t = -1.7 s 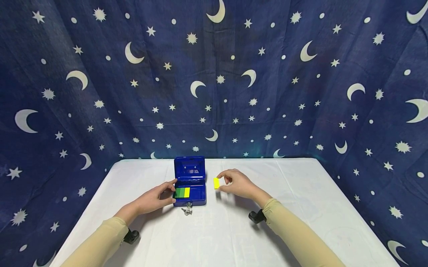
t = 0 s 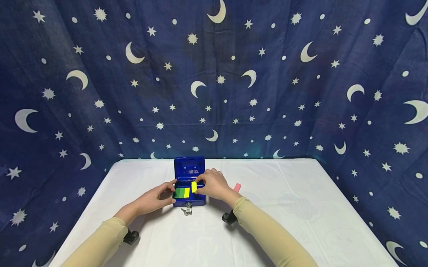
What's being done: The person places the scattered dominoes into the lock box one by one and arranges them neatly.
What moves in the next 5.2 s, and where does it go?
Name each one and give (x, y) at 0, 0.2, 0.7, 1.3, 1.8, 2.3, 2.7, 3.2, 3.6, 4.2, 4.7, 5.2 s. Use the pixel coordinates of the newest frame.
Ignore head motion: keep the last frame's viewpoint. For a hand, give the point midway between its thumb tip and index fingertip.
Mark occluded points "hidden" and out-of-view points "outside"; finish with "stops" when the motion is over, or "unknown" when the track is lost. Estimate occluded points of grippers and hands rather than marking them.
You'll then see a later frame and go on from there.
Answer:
right hand: (196, 189) (195, 191) (194, 194) (195, 194) (195, 194) (194, 194) (194, 195) (195, 194) (194, 194) (193, 189) (197, 187) (208, 184)

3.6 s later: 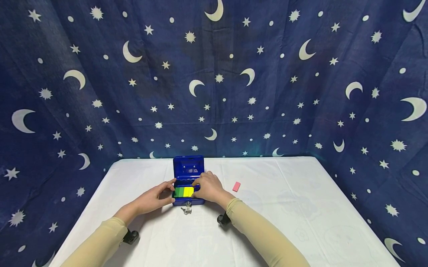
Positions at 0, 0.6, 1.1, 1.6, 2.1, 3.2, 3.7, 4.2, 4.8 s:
right hand: (193, 192) (192, 188) (196, 186) (207, 182) (223, 179) (239, 184) (240, 187) stops

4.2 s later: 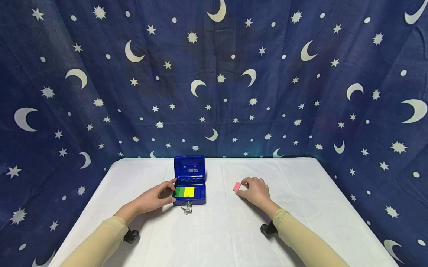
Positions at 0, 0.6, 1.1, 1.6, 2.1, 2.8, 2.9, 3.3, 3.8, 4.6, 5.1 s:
pink domino: (237, 187) (237, 187) (237, 186) (237, 186) (237, 187) (235, 185) (234, 184) (231, 184) (227, 184) (218, 181) (209, 182)
right hand: (241, 189) (240, 189) (240, 189) (240, 189) (240, 189) (238, 188) (237, 187) (234, 187) (231, 186) (221, 184) (213, 184)

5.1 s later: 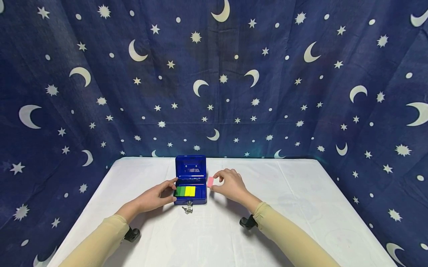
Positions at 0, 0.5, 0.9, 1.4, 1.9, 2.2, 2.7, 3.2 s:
pink domino: (210, 182) (204, 183) (202, 183) (199, 185) (198, 187) stops
right hand: (214, 184) (208, 185) (204, 187) (202, 187) (201, 190) stops

